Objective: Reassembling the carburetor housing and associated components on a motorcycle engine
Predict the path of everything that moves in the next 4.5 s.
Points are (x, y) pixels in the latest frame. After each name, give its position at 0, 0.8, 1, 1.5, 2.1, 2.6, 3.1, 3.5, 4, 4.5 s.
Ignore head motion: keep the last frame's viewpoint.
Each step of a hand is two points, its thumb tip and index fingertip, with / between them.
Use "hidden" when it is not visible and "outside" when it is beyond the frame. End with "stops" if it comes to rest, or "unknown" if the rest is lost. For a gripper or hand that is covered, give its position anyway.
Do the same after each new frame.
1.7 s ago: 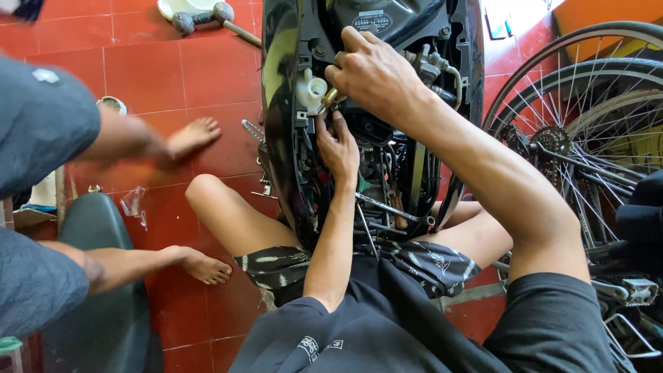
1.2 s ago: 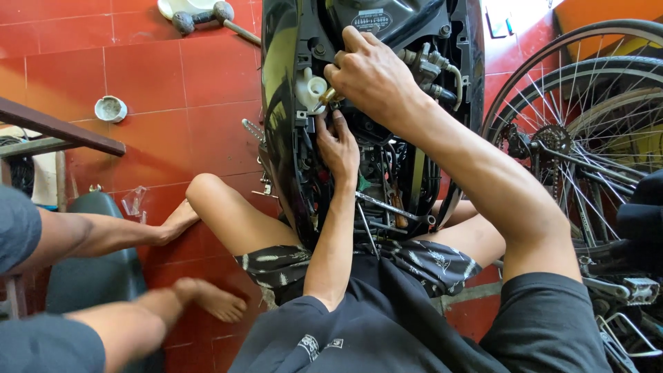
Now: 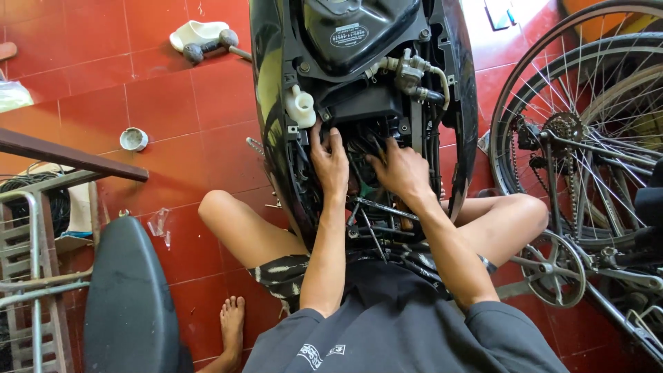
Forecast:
yellow-handled screwdriver: hidden (395, 195) (409, 182) (429, 192) (405, 197) (426, 194) (411, 198) (426, 196) (437, 202) (434, 208)
black plastic air intake duct: (357, 139) (357, 156) (348, 153) (360, 162) (363, 162) (364, 184) (370, 189) (361, 183) (358, 188) (358, 192)
left hand: (331, 131)/(321, 120) (328, 152)/(357, 146) (327, 152)/(362, 146) (332, 150)/(372, 150) (334, 154)/(370, 148) (379, 188)/(384, 176) (387, 186)/(390, 175) (375, 175)/(385, 176) (377, 180)/(384, 182) (376, 183)/(383, 185)
right hand: (371, 162)/(390, 151) (407, 161)/(400, 149) (401, 180)/(399, 167) (396, 189)/(396, 183) (374, 193)/(378, 190) (405, 175)/(406, 172) (392, 179)/(393, 177) (404, 199)/(406, 187) (412, 200)/(412, 192) (411, 198)/(405, 195)

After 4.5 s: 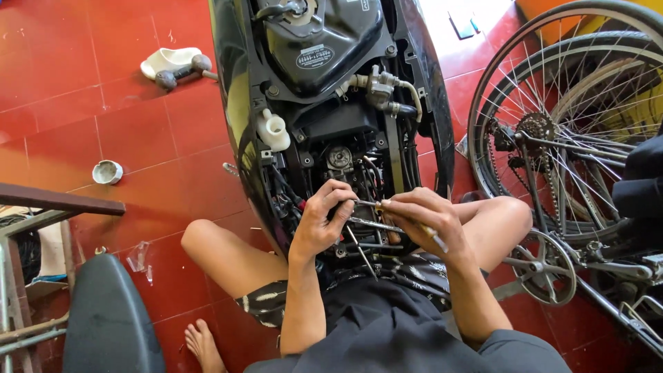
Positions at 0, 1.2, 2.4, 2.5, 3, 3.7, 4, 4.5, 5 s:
yellow-handled screwdriver: (412, 220) (420, 209) (425, 210) (424, 210) (420, 208) (352, 157) (402, 173) (447, 200) (467, 203)
black plastic air intake duct: (336, 209) (324, 138) (318, 119) (316, 117) (315, 113) (314, 120) stops
left hand: (353, 199)/(361, 200) (328, 140)/(304, 143) (312, 130)/(299, 133) (313, 128)/(298, 131) (305, 123)/(302, 148) (309, 124)/(306, 145) (304, 132)/(301, 149) (406, 256)/(393, 260) (406, 269)/(395, 268)
right hand: (389, 211)/(383, 208) (392, 207)/(396, 196) (398, 211)/(401, 201) (398, 211)/(401, 200) (392, 209)/(395, 198) (337, 148)/(339, 140) (379, 166)/(383, 155) (426, 188)/(430, 178) (445, 190)/(451, 182)

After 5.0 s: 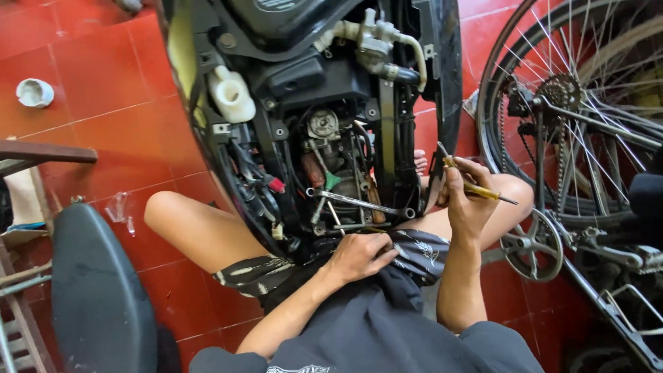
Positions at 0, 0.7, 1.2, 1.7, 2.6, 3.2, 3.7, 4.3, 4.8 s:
yellow-handled screwdriver: (472, 188) (479, 195) (473, 194) (472, 196) (392, 201) (405, 189) (319, 164) (314, 155) (314, 148)
left hand: (396, 252)/(384, 250) (392, 253)/(382, 251) (396, 272)/(389, 268) (397, 271)/(393, 265) (329, 178)/(329, 166) (319, 116)/(325, 132) (298, 124)/(322, 131) (293, 99)/(307, 103) (293, 99)/(309, 103)
right hand: (449, 170)/(457, 161) (459, 177)/(465, 168) (450, 177)/(457, 168) (449, 178)/(456, 170) (370, 193)/(381, 186) (387, 187)/(392, 166) (417, 187)/(412, 178) (598, 179)/(572, 182) unknown

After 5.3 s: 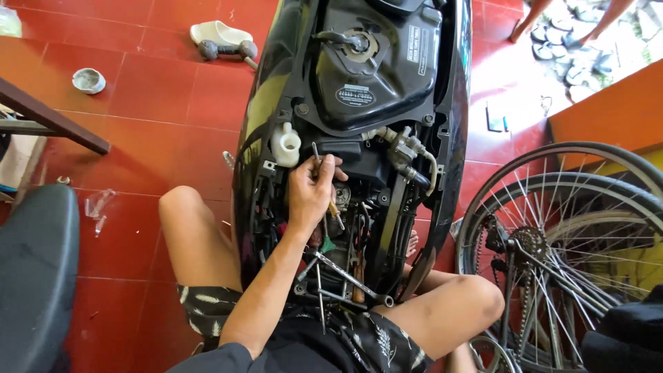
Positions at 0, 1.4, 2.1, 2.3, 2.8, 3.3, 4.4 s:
yellow-handled screwdriver: (330, 202) (341, 232) (333, 238) (333, 230) (325, 232) (315, 233) (375, 247)
left hand: (333, 161)/(342, 166) (259, 212)/(271, 216) (264, 224)/(276, 226) (266, 225)/(277, 229) (296, 248)/(303, 243) (303, 271)/(312, 249) (330, 230)/(335, 216)
right hand: (447, 332)/(446, 312) (326, 252)/(333, 246) (322, 260)/(327, 251) (323, 244)/(328, 238) (323, 252)/(325, 241) (314, 253)/(316, 249) (358, 234)/(357, 233)

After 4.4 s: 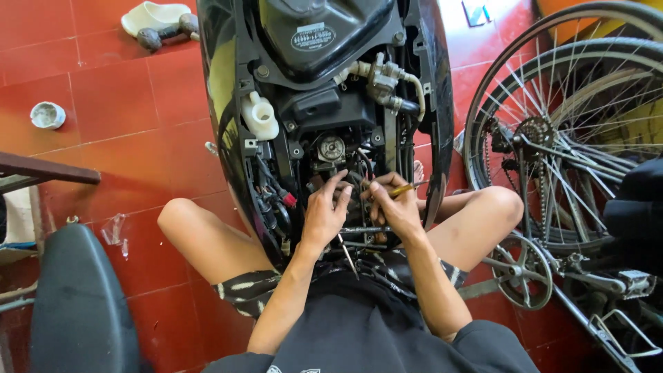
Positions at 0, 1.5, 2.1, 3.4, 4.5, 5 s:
yellow-handled screwdriver: (397, 191) (390, 188) (360, 154) (335, 145) (336, 147) (344, 140)
left hand: (347, 190)/(346, 174) (344, 180)/(348, 176) (326, 163)/(332, 149) (321, 153)/(315, 130) (320, 145)/(319, 146) (328, 137)/(326, 136)
right hand: (375, 184)/(374, 184) (382, 192)/(390, 147) (363, 162)/(358, 149) (350, 153)/(340, 141) (345, 145)/(342, 139) (355, 153)/(360, 147)

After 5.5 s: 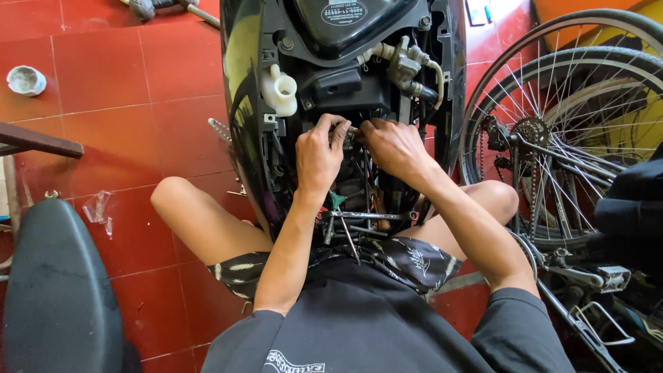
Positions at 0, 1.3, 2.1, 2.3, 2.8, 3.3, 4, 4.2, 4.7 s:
yellow-handled screwdriver: (356, 131) hidden hidden hidden (374, 129) (376, 126) (373, 132) (371, 131) (365, 130)
left hand: (348, 123)/(344, 124) (347, 128)/(355, 127) (371, 183)/(359, 167) (380, 184)/(366, 166) (335, 139)/(341, 129) (347, 162)/(349, 156) (352, 167)/(354, 157) (350, 167)/(353, 160) (343, 162)/(341, 152)
right hand: (367, 136)/(371, 133) (366, 143)/(372, 139) (359, 140)/(358, 143) (360, 139)/(359, 142) (373, 147)/(385, 141) (368, 140)/(382, 142) (354, 143)/(361, 151) (356, 147)/(362, 158) (365, 147)/(370, 139)

